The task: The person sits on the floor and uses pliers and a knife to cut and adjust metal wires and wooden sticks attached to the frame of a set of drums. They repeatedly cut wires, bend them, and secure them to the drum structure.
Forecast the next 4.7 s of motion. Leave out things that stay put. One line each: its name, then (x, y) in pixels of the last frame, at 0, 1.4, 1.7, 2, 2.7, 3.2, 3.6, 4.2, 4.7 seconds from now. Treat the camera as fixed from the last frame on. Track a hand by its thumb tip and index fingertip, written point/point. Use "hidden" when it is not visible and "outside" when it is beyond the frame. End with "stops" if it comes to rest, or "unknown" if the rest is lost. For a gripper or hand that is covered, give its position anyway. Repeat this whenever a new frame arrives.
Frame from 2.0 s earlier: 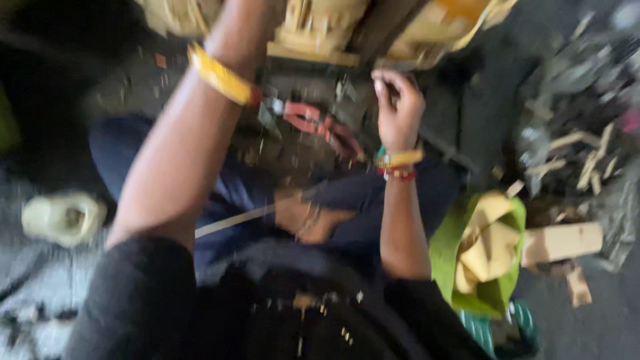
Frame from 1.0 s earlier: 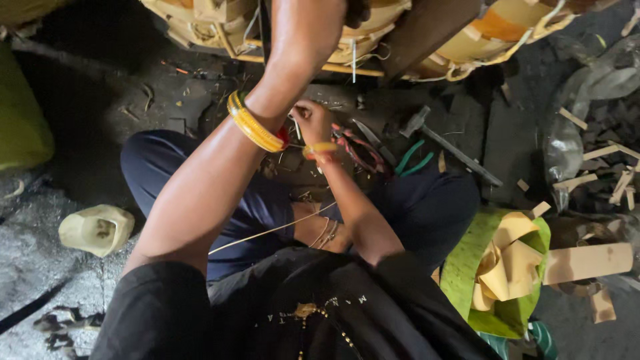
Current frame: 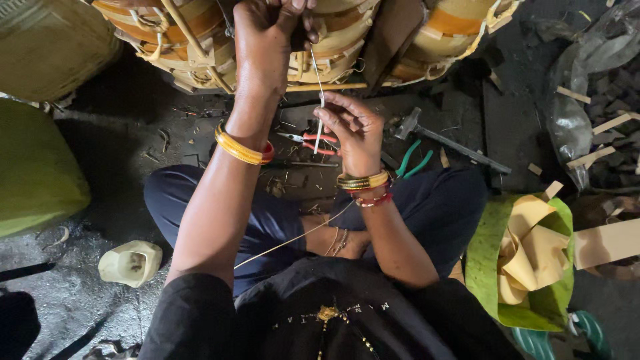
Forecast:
short white insulating sleeve: (320, 126) (324, 70) (321, 61) (321, 57) (309, 18) (311, 22) (302, 10) (314, 10) (325, 10)
thin metal coil lead wire: (314, 62) (306, 4) outside outside outside outside outside outside outside
left hand: outside/(308, 10) outside outside outside/(313, 0) outside/(296, 2) outside outside outside outside
right hand: (322, 115)/(325, 97) (316, 37)/(315, 25) (313, 22)/(308, 18) (314, 18)/(308, 13) (310, 22)/(308, 12) (310, 36)/(311, 20) (305, 23)/(304, 10) (323, 18)/(321, 12) (327, 28)/(331, 17)

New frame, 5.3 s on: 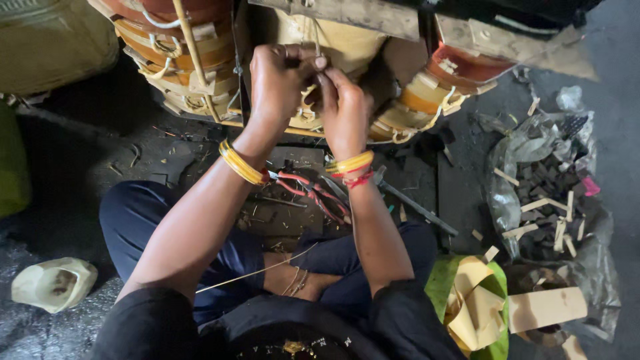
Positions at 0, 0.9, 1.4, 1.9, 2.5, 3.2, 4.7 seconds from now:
short white insulating sleeve: (321, 70) (327, 71) (335, 71) (334, 70) (333, 90) (330, 85) (315, 65)
thin metal coil lead wire: (317, 46) (322, 42) (329, 40) (330, 38) (331, 40) (329, 46) (316, 34)
left hand: (321, 59)/(318, 57) (323, 56)/(333, 42) (332, 58)/(323, 48) (334, 56)/(327, 59) (330, 68)/(331, 69) (330, 96)/(328, 101) (291, 71)/(302, 58)
right hand: (322, 78)/(318, 72) (328, 87)/(319, 91) (331, 83)/(329, 81) (331, 74)/(328, 74) (335, 90)/(336, 82) (332, 116)/(329, 115) (334, 74)/(324, 64)

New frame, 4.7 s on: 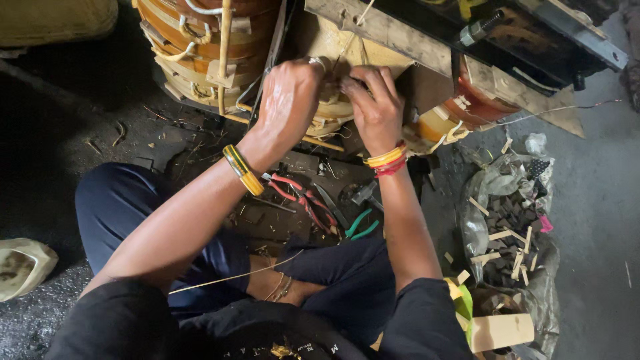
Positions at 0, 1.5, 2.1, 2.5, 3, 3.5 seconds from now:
short white insulating sleeve: (338, 80) hidden (333, 66) (331, 72) (328, 63) (330, 67)
left hand: (314, 81)/(327, 72) (303, 78)/(294, 48) (323, 69)/(325, 67) (318, 63)/(319, 65) (324, 58)/(322, 60) (327, 79)/(327, 63)
right hand: (353, 92)/(347, 81) (344, 79)/(340, 70) stops

